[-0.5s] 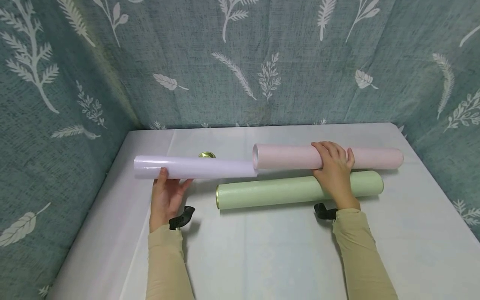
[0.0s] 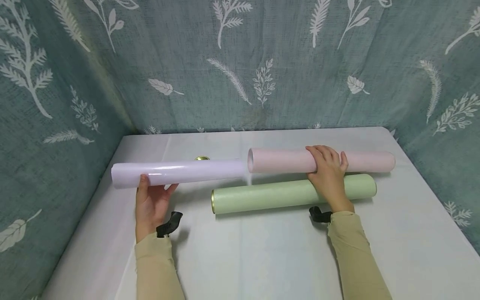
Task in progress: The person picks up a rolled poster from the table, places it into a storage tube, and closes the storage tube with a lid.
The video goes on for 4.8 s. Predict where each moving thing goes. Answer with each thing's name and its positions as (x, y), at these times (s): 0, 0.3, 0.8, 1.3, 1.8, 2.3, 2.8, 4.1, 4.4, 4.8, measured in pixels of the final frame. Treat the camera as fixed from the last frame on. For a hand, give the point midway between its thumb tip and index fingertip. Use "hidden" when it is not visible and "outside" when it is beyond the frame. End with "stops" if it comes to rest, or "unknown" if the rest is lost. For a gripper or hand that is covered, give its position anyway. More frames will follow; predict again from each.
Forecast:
rolled white poster: (180, 172) (181, 168) (183, 166) (190, 166) (193, 164) (196, 165) (199, 164) (208, 164) stops
left hand: (144, 171) (146, 168) (150, 165) (160, 165) (145, 162) (146, 161) (148, 160) (168, 160) (170, 160) (173, 160)

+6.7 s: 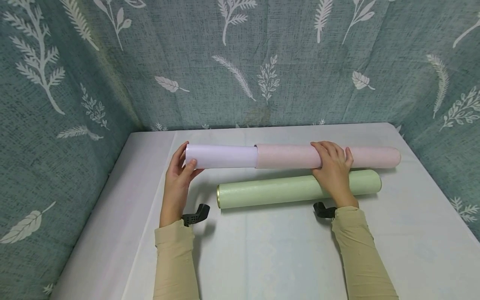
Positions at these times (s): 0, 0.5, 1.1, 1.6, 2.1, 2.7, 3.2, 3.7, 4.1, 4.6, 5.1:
rolled white poster: (222, 157) (223, 157) (226, 158) (228, 158) (231, 157) (231, 158) (232, 158) (233, 158) (234, 158) (236, 157) (239, 158)
left hand: (187, 152) (188, 153) (193, 155) (196, 155) (199, 153) (199, 154) (200, 155) (202, 154) (204, 154) (209, 153) (215, 154)

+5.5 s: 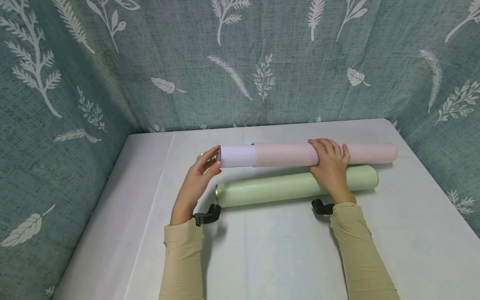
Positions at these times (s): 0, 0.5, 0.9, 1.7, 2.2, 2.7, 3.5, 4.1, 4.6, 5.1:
rolled white poster: (238, 156) (239, 156) (241, 155) (243, 155) (244, 156) (248, 155) (250, 154) stops
left hand: (215, 155) (219, 155) (222, 156) (228, 157) (231, 157) (237, 158) (241, 165) (245, 166) (249, 168) (249, 168)

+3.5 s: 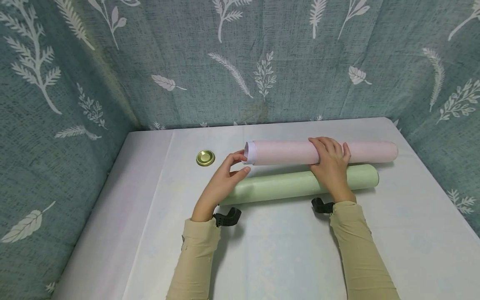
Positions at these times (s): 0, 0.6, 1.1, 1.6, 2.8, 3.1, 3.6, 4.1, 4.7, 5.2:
left hand: (242, 164) (245, 165) (249, 166) (249, 167) (252, 166) (252, 166) (246, 166) (224, 161) (204, 166) (204, 168)

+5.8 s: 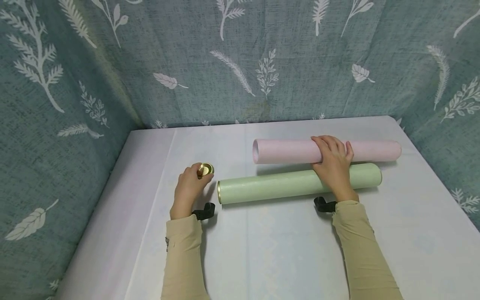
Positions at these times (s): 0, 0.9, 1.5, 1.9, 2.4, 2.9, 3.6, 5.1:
left hand: (201, 169) (203, 178) (204, 171) (205, 167) (202, 168) (203, 176) (203, 179) (202, 164)

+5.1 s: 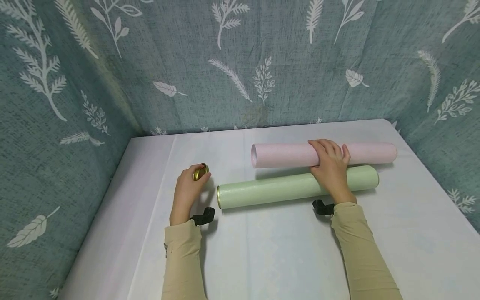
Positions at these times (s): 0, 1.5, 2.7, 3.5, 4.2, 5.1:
gold metal lid: (200, 172) (210, 162) (235, 159) (245, 158) (245, 157) (250, 160)
left hand: (201, 169) (206, 160) (231, 158) (238, 153) (241, 154) (243, 154)

